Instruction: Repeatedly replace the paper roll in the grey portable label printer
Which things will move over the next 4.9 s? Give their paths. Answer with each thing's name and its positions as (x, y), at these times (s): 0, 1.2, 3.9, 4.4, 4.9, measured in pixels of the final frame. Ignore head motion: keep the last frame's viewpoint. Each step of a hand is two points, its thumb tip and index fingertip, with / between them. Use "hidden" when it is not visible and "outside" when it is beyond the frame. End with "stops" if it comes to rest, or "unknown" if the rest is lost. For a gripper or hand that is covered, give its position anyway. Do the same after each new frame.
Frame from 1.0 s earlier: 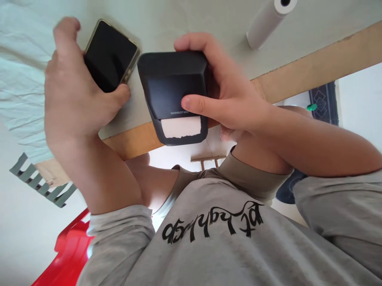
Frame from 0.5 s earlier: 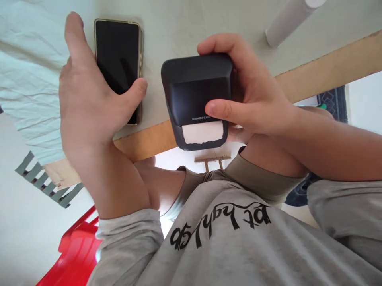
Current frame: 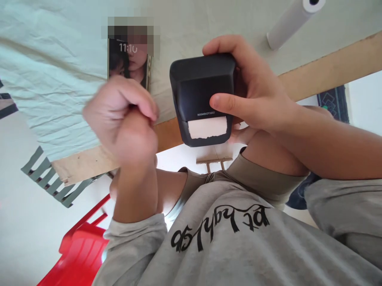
grey portable label printer: (203, 99) (208, 92) (207, 83) (207, 85) (210, 84)
left hand: (149, 104)/(144, 115) (168, 73)/(181, 83) (171, 65)/(192, 56) (179, 85)/(187, 54) (174, 67)/(195, 78)
right hand: (207, 102)/(201, 58) (230, 117)/(213, 27) unknown

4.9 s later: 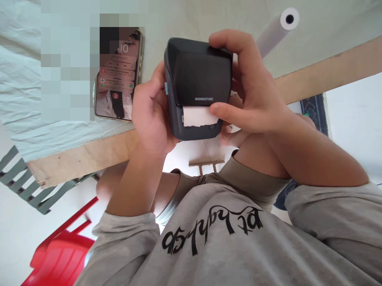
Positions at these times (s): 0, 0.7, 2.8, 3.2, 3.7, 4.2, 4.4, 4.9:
grey portable label printer: (198, 87) (201, 89) (203, 92) (203, 93) (204, 92) (201, 97) (201, 101) (198, 91)
white paper roll with torn edge: hidden (205, 94) hidden hidden (327, 26) stops
white paper roll: (277, 32) (277, 32) hidden (271, 37) (263, 55) (226, 71) (213, 77) (205, 99)
left hand: (163, 70)/(182, 81) (186, 73)/(193, 62) (183, 70)/(195, 62) (188, 69)/(194, 59) (186, 70)/(197, 59) (185, 77)/(190, 56) (185, 83)/(187, 59) (184, 90)/(191, 68)
right hand: (206, 113)/(200, 46) (221, 78)/(221, 82) unknown

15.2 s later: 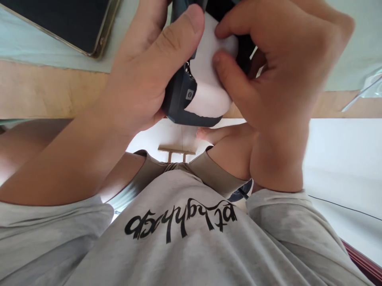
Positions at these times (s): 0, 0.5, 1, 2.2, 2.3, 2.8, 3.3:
grey portable label printer: (200, 64) (200, 66) (210, 57) (212, 52) (212, 52) (214, 51) (213, 49)
white paper roll with torn edge: (297, 51) (297, 51) (297, 51) (285, 59) (285, 60) (286, 64) hidden
white paper roll: (212, 60) (318, 60) (367, 60) (352, 60) stops

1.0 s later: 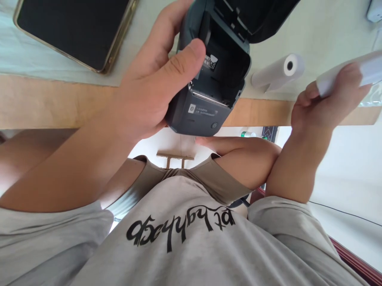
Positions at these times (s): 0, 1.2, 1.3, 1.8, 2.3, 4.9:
white paper roll: (349, 75) (332, 82) stops
left hand: outside (204, 37)/(214, 13) (203, 37)/(212, 11) (208, 31)/(216, 16) (202, 30)/(215, 12) (217, 91)/(210, 38)
right hand: (343, 71)/(334, 73) (267, 79)/(279, 58) (268, 81)/(282, 61) (263, 86)/(276, 62) (276, 77)/(294, 47) (226, 99)/(238, 23)

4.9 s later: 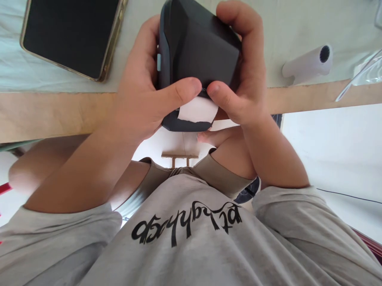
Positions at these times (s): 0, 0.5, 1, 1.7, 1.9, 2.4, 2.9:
right hand: (213, 91)/(213, 16) (214, 90)/(213, 14) (214, 91)/(212, 15) (230, 90)/(227, 9) (221, 96)/(218, 15) (221, 98)/(222, 13) (214, 101)/(220, 3)

